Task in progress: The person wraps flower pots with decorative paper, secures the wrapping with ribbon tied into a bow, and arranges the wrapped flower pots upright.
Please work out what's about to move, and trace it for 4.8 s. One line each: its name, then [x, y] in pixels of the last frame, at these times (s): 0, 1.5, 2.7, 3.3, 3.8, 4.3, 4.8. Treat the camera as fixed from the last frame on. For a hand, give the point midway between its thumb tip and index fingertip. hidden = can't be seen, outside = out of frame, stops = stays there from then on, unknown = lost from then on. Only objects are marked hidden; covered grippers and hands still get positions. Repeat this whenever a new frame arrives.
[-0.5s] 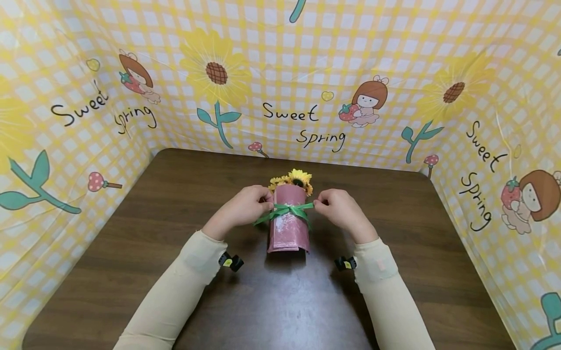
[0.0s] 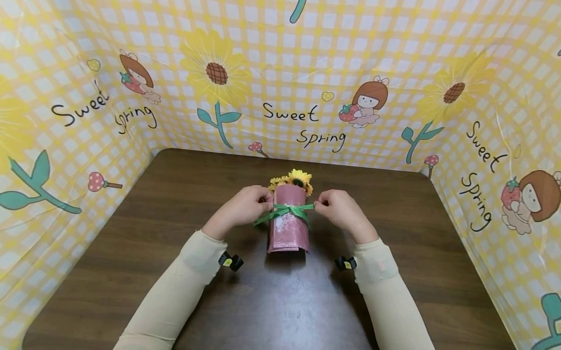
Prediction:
left hand: [262, 206] [264, 206] [264, 200] [264, 206] [266, 213] stops
right hand: [308, 208] [311, 204] [308, 196] [307, 198] [297, 211] [295, 216] [296, 216]

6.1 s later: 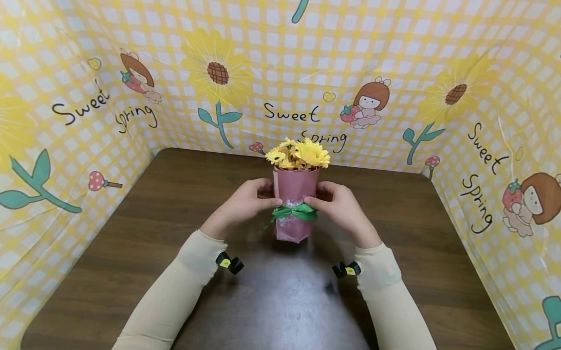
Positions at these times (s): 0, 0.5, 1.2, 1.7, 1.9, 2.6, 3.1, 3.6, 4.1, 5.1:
sunflower pot wrapped in pink paper: [295, 193] [296, 190] [296, 192] [295, 194] [294, 196] [295, 199] [294, 199] [295, 202] [297, 204] [298, 206]
green ribbon bow: [294, 210] [293, 211] [291, 213] [289, 214] [289, 216] [290, 220] [289, 221] [290, 224] [291, 225] [292, 228]
left hand: [273, 195] [273, 191] [274, 193] [273, 191] [273, 193] [274, 197] [276, 198] [277, 201] [279, 204] [279, 207]
right hand: [297, 195] [297, 194] [296, 191] [295, 192] [294, 194] [294, 198] [295, 199] [294, 201] [296, 204] [297, 207]

